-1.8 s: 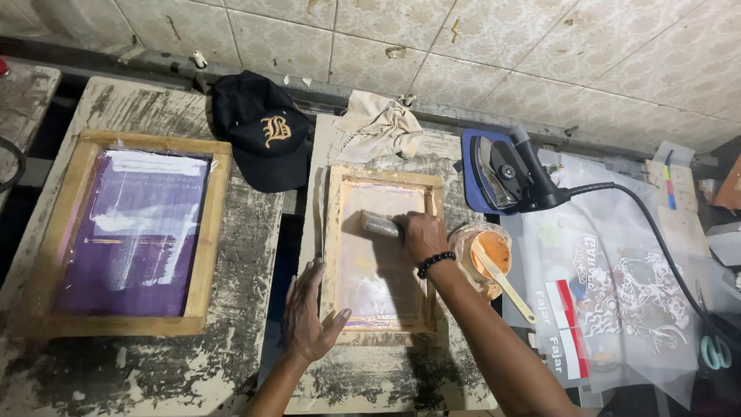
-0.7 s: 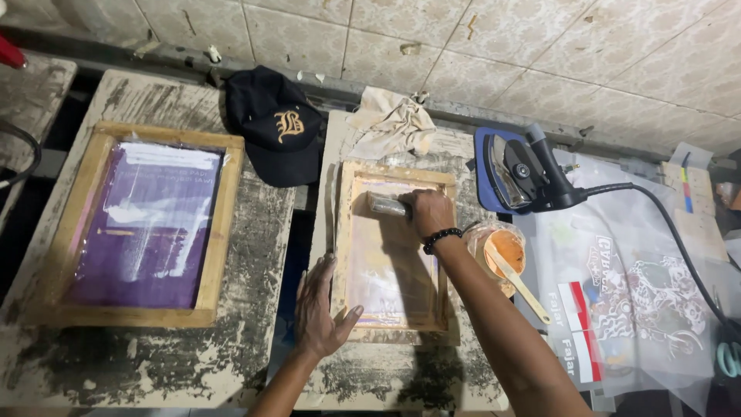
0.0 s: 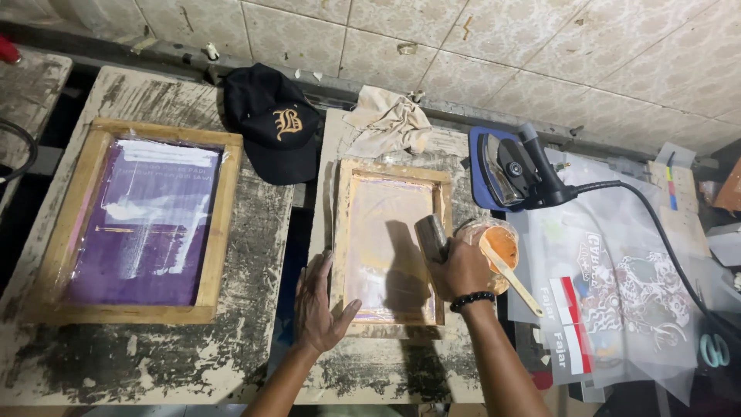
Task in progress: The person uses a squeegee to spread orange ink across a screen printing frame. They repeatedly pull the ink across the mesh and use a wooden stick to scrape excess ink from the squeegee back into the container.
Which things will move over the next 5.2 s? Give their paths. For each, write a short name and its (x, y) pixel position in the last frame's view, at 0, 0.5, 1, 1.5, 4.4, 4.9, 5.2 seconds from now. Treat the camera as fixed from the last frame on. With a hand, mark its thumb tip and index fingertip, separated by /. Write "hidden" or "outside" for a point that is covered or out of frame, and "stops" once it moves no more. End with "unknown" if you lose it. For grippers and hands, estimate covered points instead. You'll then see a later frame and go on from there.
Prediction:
metal-handled squeegee: (435, 243) (404, 254) (367, 252) (383, 267) (389, 217) (392, 225) (402, 243)
left hand: (357, 302)/(328, 253) (349, 301)/(328, 255) (342, 304)/(327, 256) (350, 299)/(329, 254) unknown
right hand: (427, 255)/(444, 262) (408, 265)/(403, 272) (376, 273)/(368, 275) (384, 273)/(409, 253) (404, 224)/(400, 227) (400, 231)/(397, 227) (415, 252)/(412, 251)

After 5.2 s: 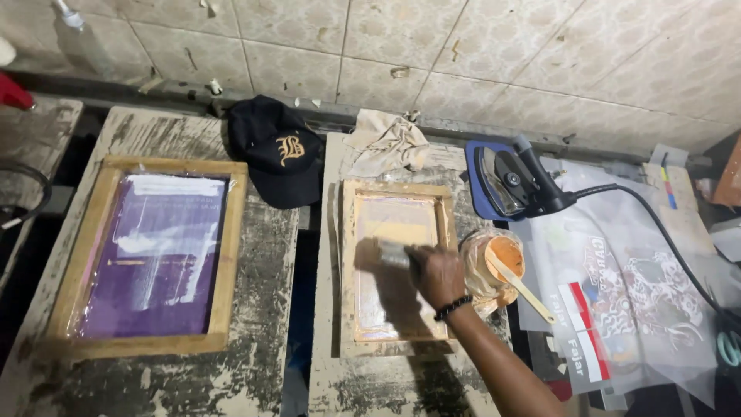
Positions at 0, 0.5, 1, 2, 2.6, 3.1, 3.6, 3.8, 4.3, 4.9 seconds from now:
metal-handled squeegee: (399, 256) (390, 270) (388, 241) (409, 263) (390, 292) (389, 213) (412, 209) (419, 246) (390, 290) (391, 240)
right hand: (413, 263)/(410, 262) (405, 269)/(403, 270) (404, 238)/(394, 234) (421, 274)/(419, 265) (406, 303)/(389, 284) (403, 228)/(381, 189) (417, 218)/(417, 192) (427, 247)/(421, 232) (398, 301)/(382, 268) (403, 246)/(394, 227)

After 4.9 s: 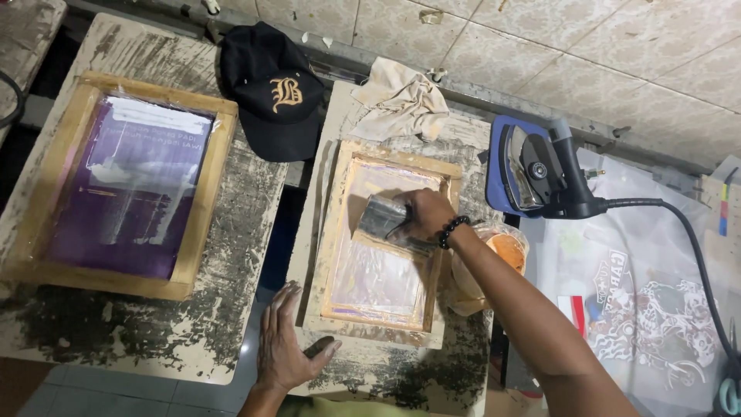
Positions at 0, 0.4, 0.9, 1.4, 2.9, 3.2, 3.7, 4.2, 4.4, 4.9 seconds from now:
metal-handled squeegee: (388, 221) (402, 175) (436, 225) (361, 274) (354, 246) (354, 251) (357, 256) (357, 271) (353, 280) (331, 301)
flat wooden stick: (511, 298) (511, 298) (511, 298) (511, 298) (447, 341) (449, 340) (453, 336) (461, 309) (460, 294) (446, 237)
left hand: (336, 340)/(299, 288) (335, 341)/(295, 289) (353, 339)/(338, 302) (357, 298)/(346, 266) (347, 212)/(312, 196) (349, 217)/(315, 199) (354, 225)/(321, 202) (344, 244)/(343, 223) (352, 251)/(325, 221) (324, 272)/(304, 245)
right hand: (399, 231)/(394, 209) (413, 180)/(416, 172) (430, 243)/(440, 235) (353, 292)/(359, 278) (479, 360)/(469, 342) (479, 357)/(470, 334) (481, 355)/(471, 333) (480, 329)/(480, 314) (484, 314)/(484, 299) (460, 267)/(463, 253)

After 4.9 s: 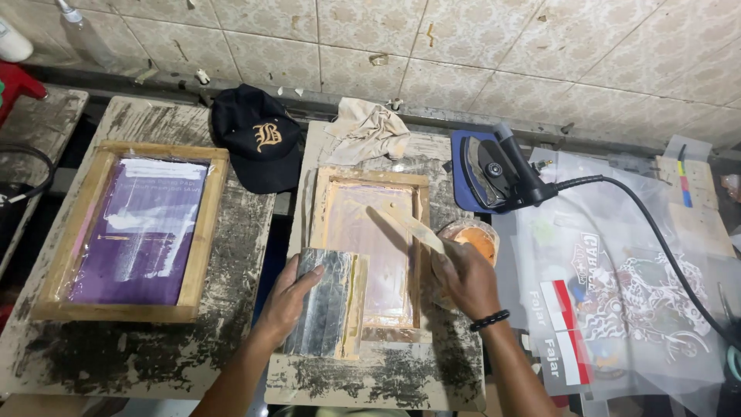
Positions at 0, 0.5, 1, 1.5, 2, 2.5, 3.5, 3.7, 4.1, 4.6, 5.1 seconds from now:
metal-handled squeegee: (325, 305) (314, 304) (313, 277) (338, 264) (338, 271) (331, 283) (284, 301) (280, 300) (281, 303) (286, 305) (300, 304)
flat wooden stick: (419, 232) (370, 234) (412, 248) (437, 330) (432, 330) (422, 307) (394, 244) (409, 238) (384, 233) (402, 240) (402, 276)
left hand: (313, 276)/(297, 259) (302, 269)/(284, 256) (307, 276)/(302, 255) (317, 283)/(320, 278) (320, 294)/(323, 288) (313, 311)/(311, 305) (263, 320)/(261, 326) (260, 323)/(253, 326) (265, 327)/(258, 326) (266, 330)/(260, 328) (276, 320)/(278, 326)
right hand: (437, 258)/(439, 246) (399, 300)/(382, 258) (432, 288)/(426, 267) (477, 350)/(456, 338) (472, 351)/(455, 339) (469, 331)/(454, 313) (411, 277)/(410, 285) (416, 261)/(412, 274) (401, 285)/(395, 253) (408, 286)/(402, 265) (412, 309)/(409, 297)

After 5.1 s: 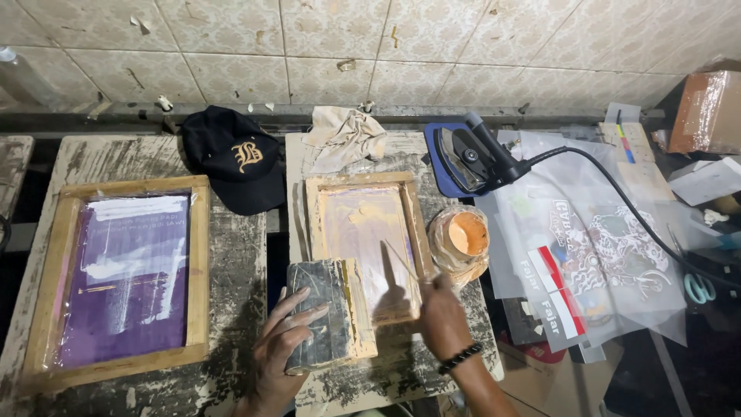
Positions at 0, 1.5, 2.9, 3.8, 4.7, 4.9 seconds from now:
metal-handled squeegee: (329, 314) (378, 211) (366, 211) (370, 215) (373, 240) (361, 214)
flat wooden stick: (409, 270) (491, 254) stops
left hand: (309, 334)/(311, 339) (334, 292)/(311, 283) (341, 320)/(318, 290) (341, 321)/(317, 290) stops
right hand: (425, 299)/(419, 289) (401, 218)/(395, 223) (384, 205)/(374, 202) (385, 210)/(377, 205) (386, 230)/(380, 228) (374, 207)/(367, 205)

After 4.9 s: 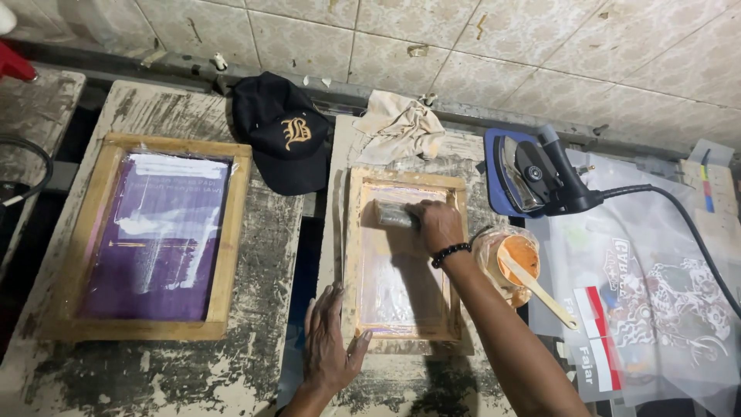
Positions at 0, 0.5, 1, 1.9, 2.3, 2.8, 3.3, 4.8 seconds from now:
metal-handled squeegee: (398, 215) (403, 236) (399, 215) (406, 215) (398, 262) (401, 269) (396, 238) (406, 239)
right hand: (414, 210)/(407, 207) (414, 243)/(406, 225) (416, 209)/(407, 203) (427, 211)/(414, 207) (417, 256)/(407, 252) (419, 272)/(409, 255) (410, 235)/(408, 231) (422, 233)/(413, 230)

